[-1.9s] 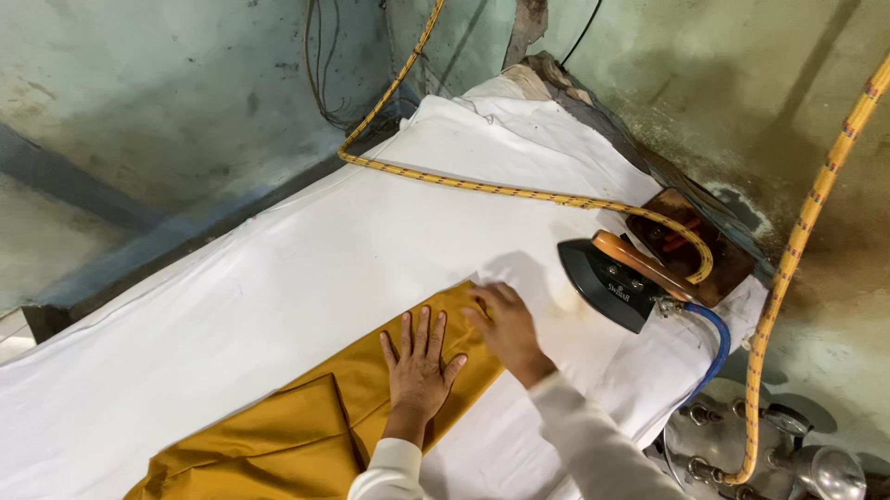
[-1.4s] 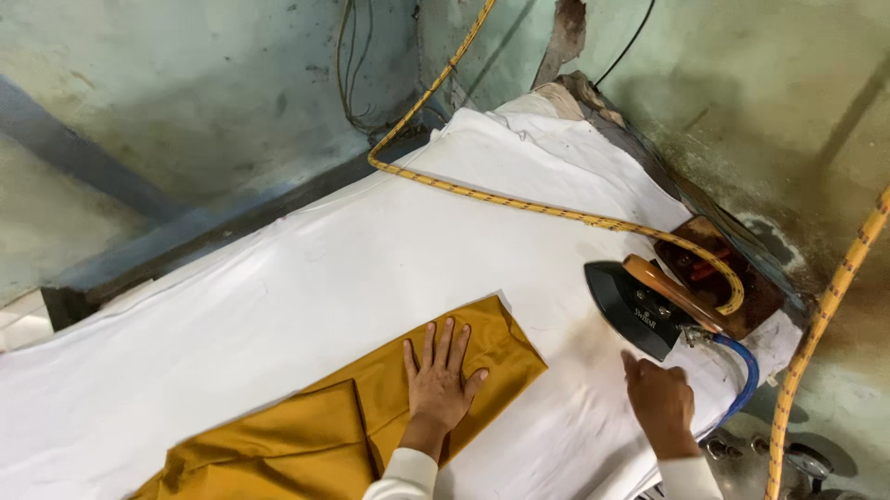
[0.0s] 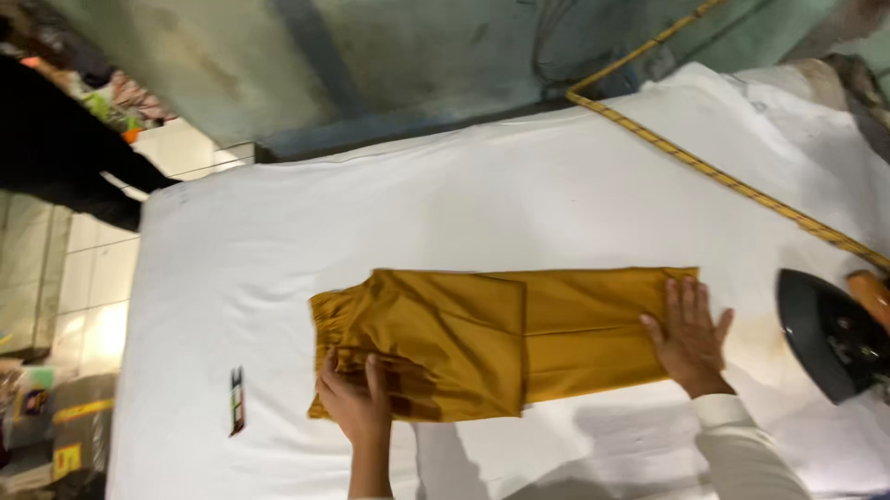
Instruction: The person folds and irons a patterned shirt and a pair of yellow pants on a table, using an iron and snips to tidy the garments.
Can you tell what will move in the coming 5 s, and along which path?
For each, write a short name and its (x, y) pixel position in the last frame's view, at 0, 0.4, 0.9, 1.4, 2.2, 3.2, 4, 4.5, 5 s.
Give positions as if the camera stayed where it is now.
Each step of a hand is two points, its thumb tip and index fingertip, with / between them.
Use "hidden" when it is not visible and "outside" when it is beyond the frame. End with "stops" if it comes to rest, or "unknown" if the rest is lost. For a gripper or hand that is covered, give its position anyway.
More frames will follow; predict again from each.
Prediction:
mustard yellow pants: (501, 340) (499, 347) (480, 344) (492, 339) (490, 337) (486, 325) (499, 314) (522, 316) (491, 333)
left hand: (371, 358)/(332, 351) (401, 316)/(389, 316) (538, 356)/(546, 347) (346, 299)/(323, 284) (314, 295)/(307, 292) (503, 343)/(492, 300) (676, 266)/(672, 260) (542, 279)/(558, 254) (408, 277)/(402, 271)
right hand: (645, 314)/(672, 281) (588, 348)/(584, 337) (708, 338)/(715, 327) (703, 281)/(709, 282) (704, 260)/(699, 270) (720, 323)/(727, 331) (704, 373)/(714, 362) (755, 327)/(758, 315) (700, 273)/(704, 272)

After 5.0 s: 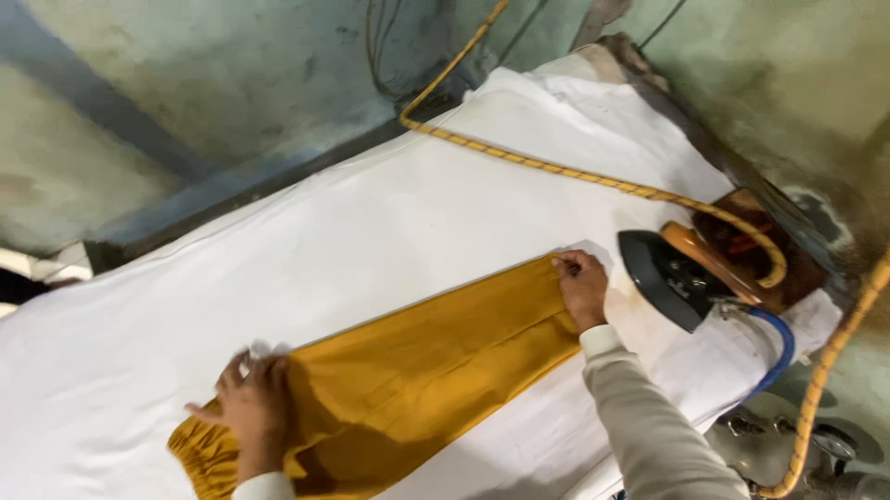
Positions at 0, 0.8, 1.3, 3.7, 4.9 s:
mustard yellow pants: (389, 389) (409, 388) (420, 375) (378, 387) (399, 406)
black steam iron with wooden handle: (674, 275) (674, 275) hidden (597, 338) (354, 368)
left hand: (284, 363)/(277, 358) outside/(146, 498) (204, 432)/(199, 416) (294, 440)/(247, 414) (199, 429)/(199, 425)
right hand: (556, 261)/(559, 259) (519, 311)/(534, 276) (443, 345)/(447, 310) (616, 328)/(607, 282) (347, 376)/(350, 369)

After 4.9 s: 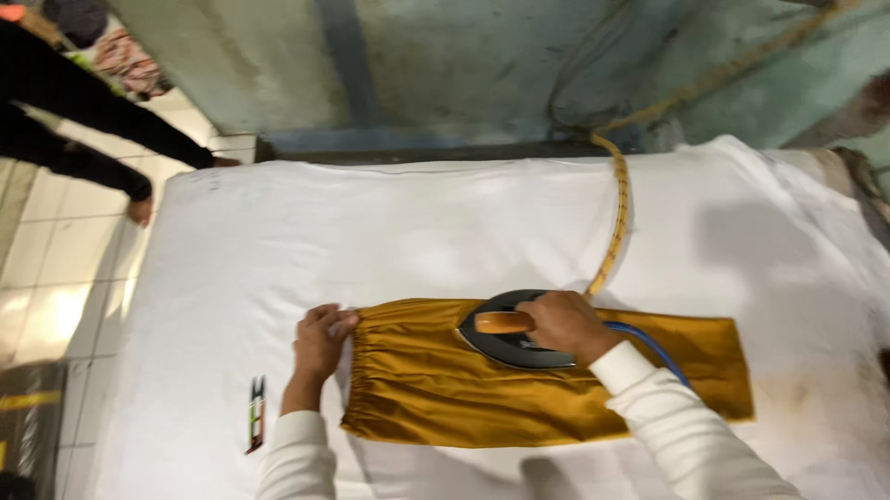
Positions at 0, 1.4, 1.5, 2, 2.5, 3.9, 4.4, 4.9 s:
mustard yellow pants: (535, 382) (525, 377) (523, 375) (512, 372) (510, 361) (507, 358) (504, 361) (502, 365)
black steam iron with wooden handle: (520, 329) (369, 384) (357, 385) (560, 377) (744, 376) (553, 403) (758, 377) (836, 386)
left hand: (354, 319)/(350, 316) (316, 437)/(312, 425) (304, 440)/(298, 430) (388, 401)/(358, 371) (365, 404)/(329, 380) (401, 394)/(379, 359) unknown
right hand: (528, 331)/(529, 327) (364, 387)/(366, 385) (355, 383)/(357, 379) (586, 379)/(581, 363) (785, 395)/(780, 382) (585, 422)/(584, 411) (808, 385)/(803, 377) (881, 363)/(880, 368)

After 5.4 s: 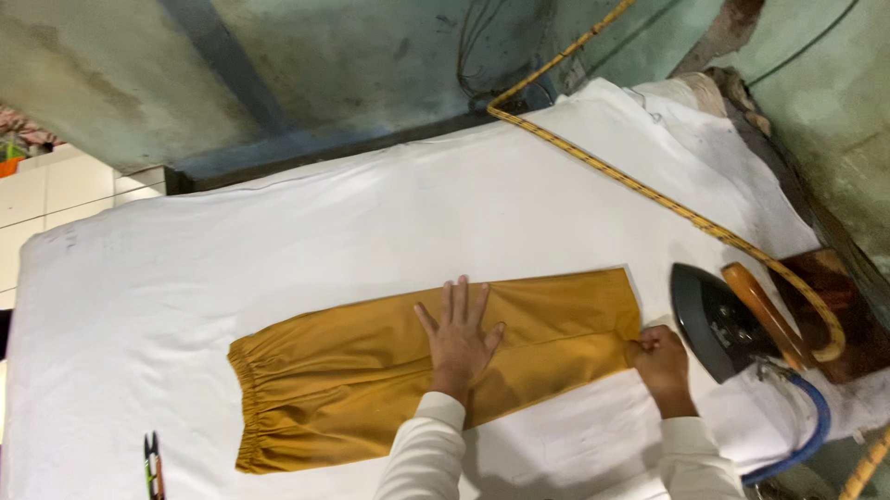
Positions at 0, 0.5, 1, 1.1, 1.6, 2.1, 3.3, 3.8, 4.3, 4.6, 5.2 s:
mustard yellow pants: (431, 368) (400, 366) (385, 367) (385, 369) (379, 374) (379, 378) (339, 382) (322, 383) (311, 392) (321, 384) (316, 385)
left hand: (501, 325)/(485, 283) (517, 447)/(494, 392) (441, 435)/(447, 431) (375, 421)/(370, 410) (342, 417)/(316, 393) (341, 416)/(321, 399) (375, 485)/(365, 435) (325, 466)/(321, 470) (210, 478)/(185, 468) (267, 437)/(232, 399) (295, 433)/(255, 385)
right hand: (627, 342)/(639, 339) (471, 375)/(476, 302) (432, 325)/(413, 305) (461, 307)/(440, 288) (452, 313)/(457, 316) (429, 338)/(433, 302) (327, 405)/(346, 335) (244, 432)/(239, 384) (301, 403)/(303, 358) (335, 321)/(358, 309) (364, 314)/(368, 343)

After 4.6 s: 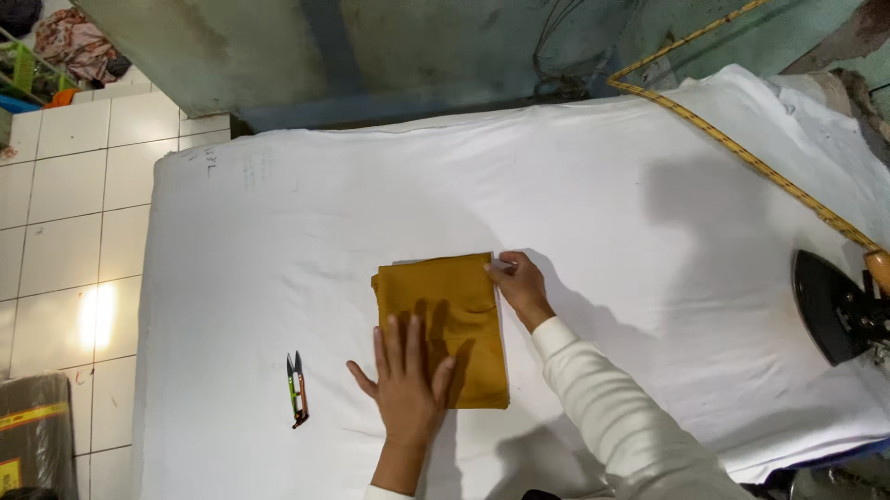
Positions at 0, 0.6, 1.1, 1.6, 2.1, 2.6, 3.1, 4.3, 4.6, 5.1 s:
mustard yellow pants: (442, 331) (446, 326) (499, 330) (553, 335) (560, 336) (543, 335) (542, 331) (545, 340) (532, 342) (537, 346)
black steam iron with wooden handle: (840, 306) (840, 306) (840, 306) (840, 306) (840, 306) (840, 306) (840, 306) (803, 316) (632, 355) (483, 287)
left hand: (447, 362)/(412, 323) (458, 364)/(420, 315) (463, 355)/(440, 326) (561, 363)/(528, 312) (508, 332)/(490, 299) (556, 390)/(518, 322) (554, 387)/(515, 320) (516, 405)/(493, 402) (536, 417)/(501, 409) (524, 419)/(494, 416)
right hand: (486, 267)/(498, 260) (523, 262)/(519, 291) (569, 357)/(573, 352) (678, 370)/(668, 369) (612, 348)/(615, 322) (548, 329)/(546, 337) (539, 374)/(547, 367) (832, 320)/(845, 276) (663, 368)/(633, 319) (500, 284)/(492, 279)

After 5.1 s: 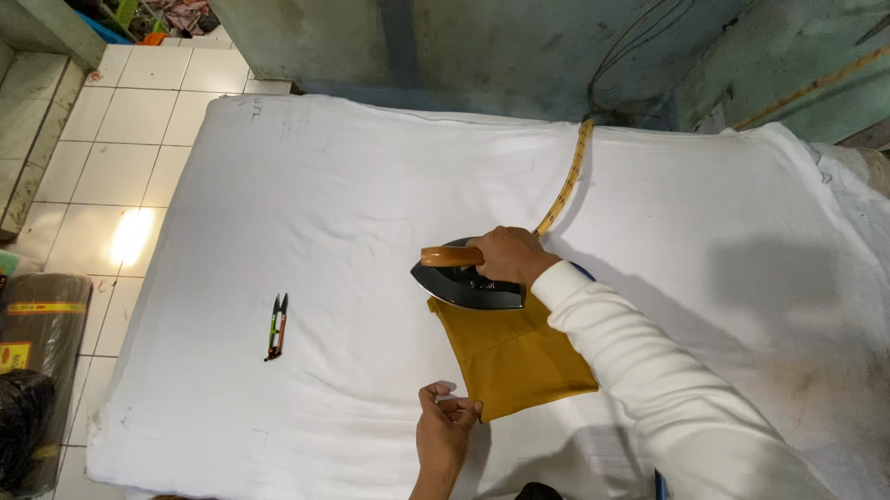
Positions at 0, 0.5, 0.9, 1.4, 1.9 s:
mustard yellow pants: (508, 340) (509, 335) (516, 339) (510, 341) (412, 490)
black steam iron with wooden handle: (470, 274) (599, 409) (796, 395) (812, 407) hidden
left hand: (478, 405)/(451, 396) (481, 406)/(456, 393) (485, 390)/(451, 372) (477, 367)/(453, 364) outside/(376, 481)
right hand: (483, 271)/(478, 266) (639, 430)/(623, 419) (807, 396)/(879, 356) (605, 353)/(607, 343) unknown

